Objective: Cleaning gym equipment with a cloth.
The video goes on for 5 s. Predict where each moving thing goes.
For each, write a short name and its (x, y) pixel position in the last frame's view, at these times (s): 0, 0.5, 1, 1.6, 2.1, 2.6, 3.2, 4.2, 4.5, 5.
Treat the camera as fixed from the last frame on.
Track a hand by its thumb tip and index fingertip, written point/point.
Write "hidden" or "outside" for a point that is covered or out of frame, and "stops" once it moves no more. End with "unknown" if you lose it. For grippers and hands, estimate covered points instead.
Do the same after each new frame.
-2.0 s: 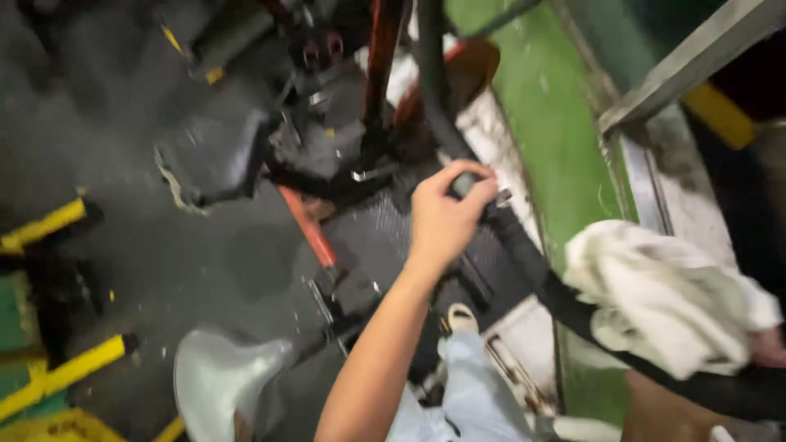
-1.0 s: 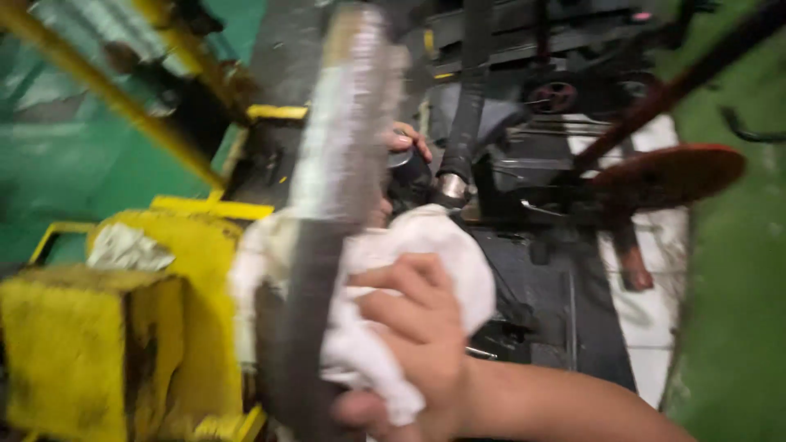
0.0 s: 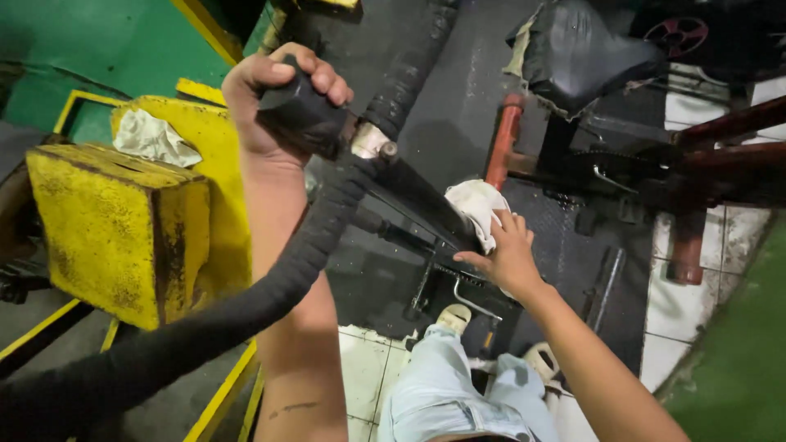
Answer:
white cleaning cloth: (476, 209) (495, 210) (486, 205) (419, 187) (398, 187) (389, 175) (385, 164) (355, 167) (325, 144) (386, 201)
black exercise bike with curved handlebar: (424, 206) (455, 204) (433, 186) (326, 162) (296, 147) (293, 147) (291, 133) (307, 157) stops
left hand: (277, 72)/(307, 71) (290, 67)/(326, 70) (250, 58)/(284, 63) (151, 54)/(184, 56) (133, 58)/(158, 63) (111, 71)/(152, 68) (231, 168)/(236, 154) (165, 81)/(169, 27) (174, 91)/(168, 21) (173, 64)/(169, 24)
right hand: (458, 262)/(479, 215) (470, 261)/(488, 213) (457, 251)/(480, 211) (398, 234)/(424, 191) (367, 222)/(390, 179) (352, 215)/(379, 175) (334, 190)/(370, 157) (352, 164)/(369, 152) (267, 116)/(277, 91) (354, 174)/(364, 170)

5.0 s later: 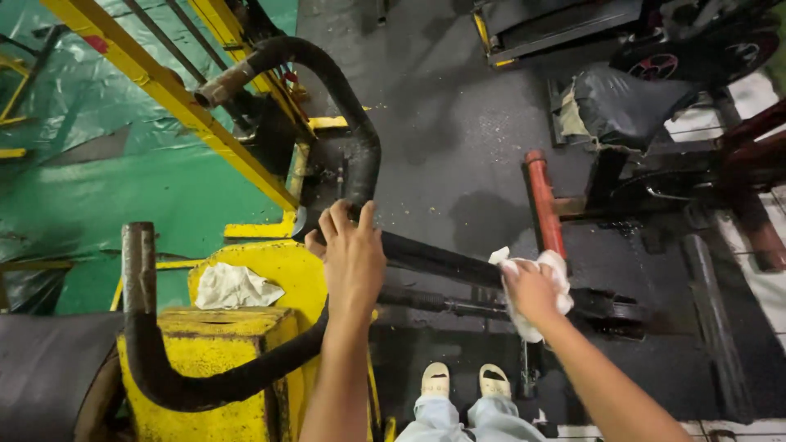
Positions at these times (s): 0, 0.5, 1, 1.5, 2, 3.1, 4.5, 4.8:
white cleaning cloth: (537, 289) (415, 269) (439, 260) (436, 266) (441, 261) (368, 192) (345, 204) (351, 195)
left hand: (376, 234)/(371, 203) (374, 228)/(365, 194) (379, 222)/(353, 201) (376, 223)/(351, 199) (378, 231)/(353, 201) (365, 266)/(342, 243) (357, 263)/(332, 229) (361, 264)/(334, 230)
right hand: (496, 272)/(497, 266) (421, 268)/(419, 233) (381, 263)/(387, 225) (378, 254)/(377, 231) (383, 256)/(382, 221) (352, 196)/(369, 175) (333, 209)/(350, 192) (341, 198)/(358, 180)

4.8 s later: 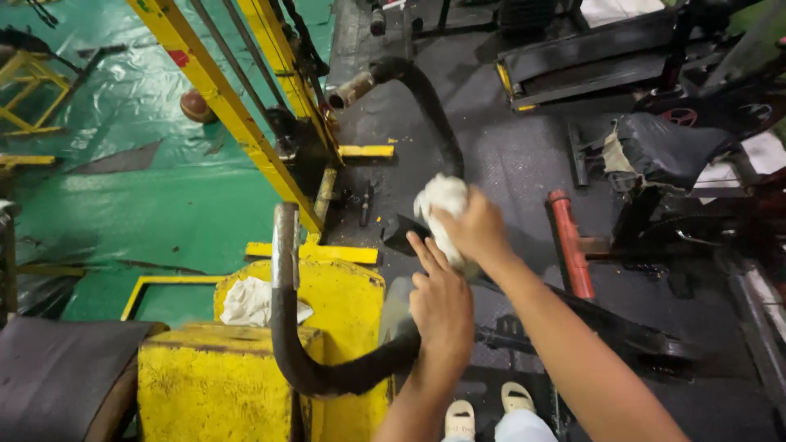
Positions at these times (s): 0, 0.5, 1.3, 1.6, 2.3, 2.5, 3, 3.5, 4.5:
white cleaning cloth: (442, 209) (438, 191) (463, 208) (451, 178) (459, 188) (509, 266) (458, 174) (499, 182) (444, 143)
left hand: (446, 276)/(423, 240) (447, 269)/(423, 240) (446, 275)/(426, 239) (447, 274)/(428, 239) (451, 277)/(433, 241) (452, 278)/(433, 242) (484, 279)/(458, 241) (485, 185)/(453, 171) (494, 202)/(472, 208)
right hand: (434, 210)/(448, 196) (429, 187)/(445, 176) (447, 200)/(460, 185) (436, 165)/(454, 151) (450, 187)/(465, 175) (502, 253)/(506, 237) (460, 167)/(489, 114) (454, 166)/(460, 145) (448, 130)/(446, 112)

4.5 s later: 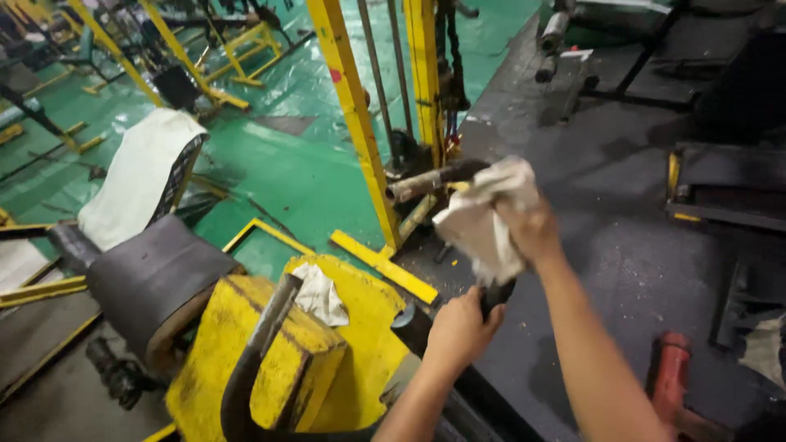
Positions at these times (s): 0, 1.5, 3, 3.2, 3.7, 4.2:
white cleaning cloth: (486, 219) (514, 287) (512, 225) (521, 258) (510, 381) (501, 349)
left hand: (503, 308)/(481, 301) (479, 295)/(455, 249) (453, 267)/(472, 269) (459, 268)/(454, 254) (464, 268)/(461, 253) (451, 369)/(421, 315)
right hand: (494, 207)/(504, 187) (530, 263)/(537, 264) (490, 256)/(524, 254) (491, 288)/(498, 288) (459, 402)/(484, 337) (501, 371)/(510, 349)

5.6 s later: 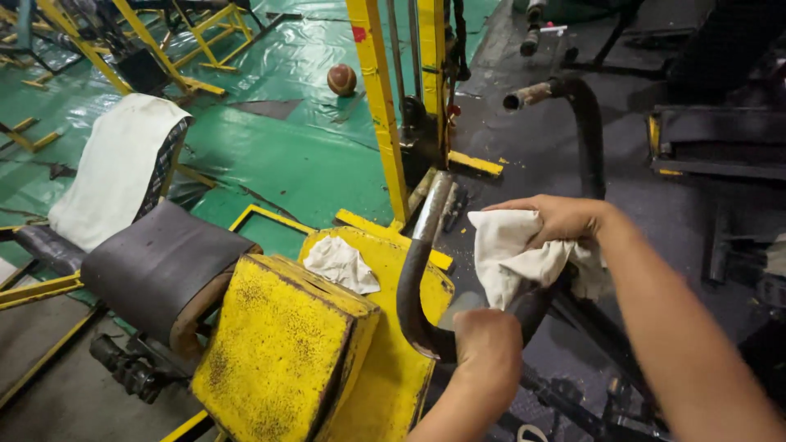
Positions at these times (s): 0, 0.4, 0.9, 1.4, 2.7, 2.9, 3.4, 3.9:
white cleaning cloth: (522, 255) (511, 255) (520, 254) (559, 238) (538, 331) (526, 331) (516, 324) (536, 315)
left hand: (501, 335)/(501, 340) (497, 329)/(496, 335) (502, 335)/(499, 333) (504, 334)/(502, 330) (444, 232)/(405, 214) (449, 232)/(411, 221) (456, 231)/(427, 221) (440, 240)/(431, 229)
right hand: (524, 262)/(479, 217) (500, 263)/(489, 212) (510, 255)/(491, 220) (579, 236)/(588, 199) (474, 288)/(483, 295) (470, 317)/(478, 292) (501, 333)/(502, 323) (533, 343)/(538, 323)

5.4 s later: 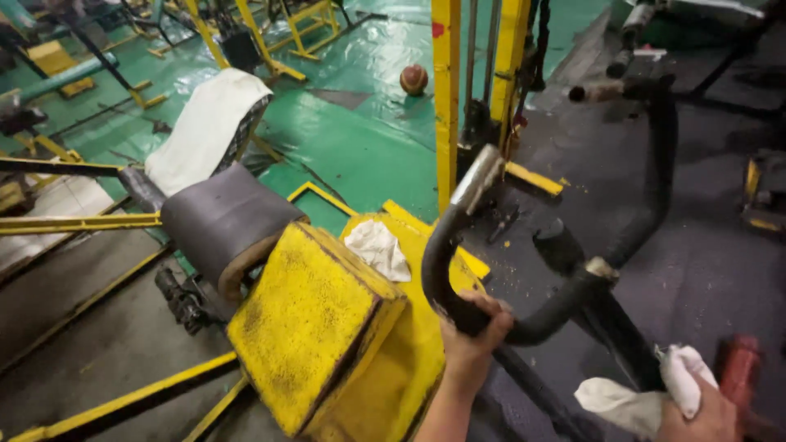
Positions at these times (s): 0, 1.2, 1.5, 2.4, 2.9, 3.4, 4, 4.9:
white cleaning cloth: (645, 395) (642, 395) (651, 394) outside outside outside outside outside
left hand: (510, 316)/(485, 305) (664, 368)/(638, 372) (677, 349)/(666, 343) (675, 355)/(614, 334) (759, 428)/(725, 405) (745, 422)/(717, 415) (751, 427)/(725, 415) outside
right hand: (674, 385)/(688, 366) (613, 374)/(655, 357) (625, 397)/(663, 371) outside outside outside outside outside

